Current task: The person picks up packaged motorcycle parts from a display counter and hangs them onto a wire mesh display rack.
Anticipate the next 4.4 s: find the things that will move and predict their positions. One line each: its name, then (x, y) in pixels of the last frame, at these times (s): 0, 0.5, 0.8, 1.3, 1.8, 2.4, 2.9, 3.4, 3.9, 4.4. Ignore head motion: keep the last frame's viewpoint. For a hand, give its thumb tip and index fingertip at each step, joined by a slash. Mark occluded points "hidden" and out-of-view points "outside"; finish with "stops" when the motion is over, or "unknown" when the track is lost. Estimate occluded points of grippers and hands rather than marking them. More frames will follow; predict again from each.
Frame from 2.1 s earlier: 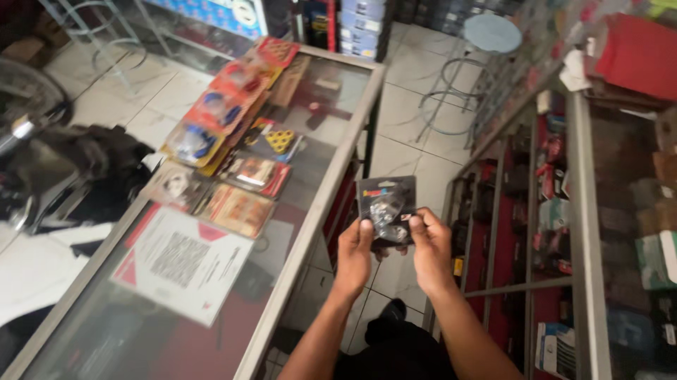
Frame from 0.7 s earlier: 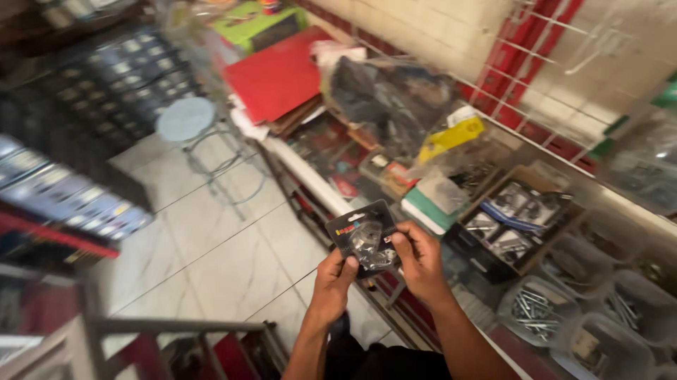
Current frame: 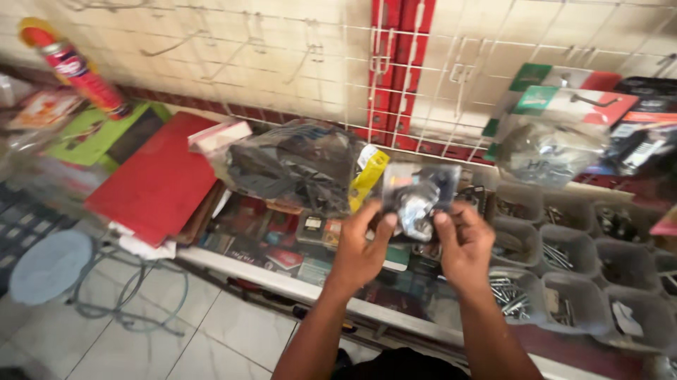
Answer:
black blister pack with metal part: (418, 202) (474, 141) (478, 117) (480, 93) (484, 86) (489, 87) (485, 77) stops
left hand: (394, 216)/(393, 217) (437, 157)/(433, 160) (443, 133)/(443, 132) (446, 104)/(443, 107) (452, 98)/(447, 100) (455, 99)/(443, 110) (450, 104)/(435, 103) (442, 106)/(427, 104) (403, 166)/(394, 151) (326, 310)/(311, 291)
right hand: (441, 214)/(435, 211) (489, 166)/(486, 165) (490, 145)/(484, 145) (457, 141)/(504, 109) (450, 138)/(490, 100) (450, 135)/(493, 100) (450, 145)/(492, 105) (443, 152)/(483, 104) (413, 201)/(432, 151) (341, 310)/(333, 278)

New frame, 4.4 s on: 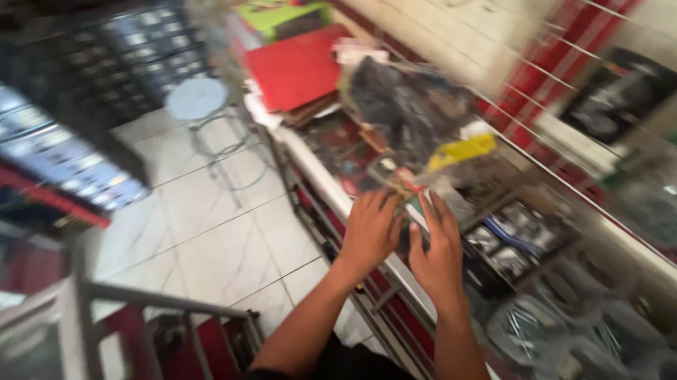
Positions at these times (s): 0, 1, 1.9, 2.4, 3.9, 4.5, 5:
left hand: (402, 217)/(399, 195) outside outside outside outside outside outside
right hand: (414, 224)/(422, 194) outside outside outside outside outside outside

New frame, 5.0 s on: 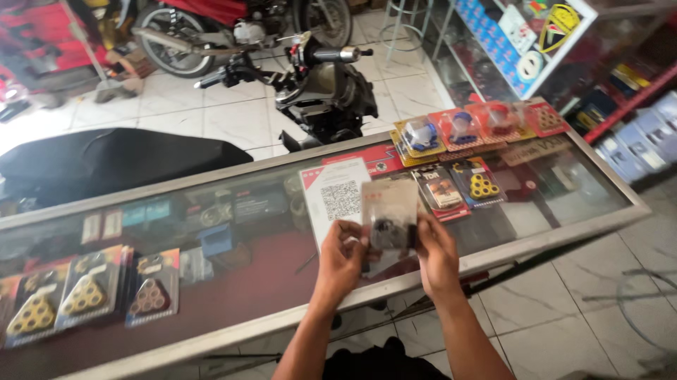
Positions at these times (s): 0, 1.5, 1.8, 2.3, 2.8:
white CR7 blister pack with silver part: (389, 216) outside outside outside outside
left hand: (366, 239)/(361, 231) outside outside outside outside
right hand: (424, 224)/(412, 214) outside outside outside outside

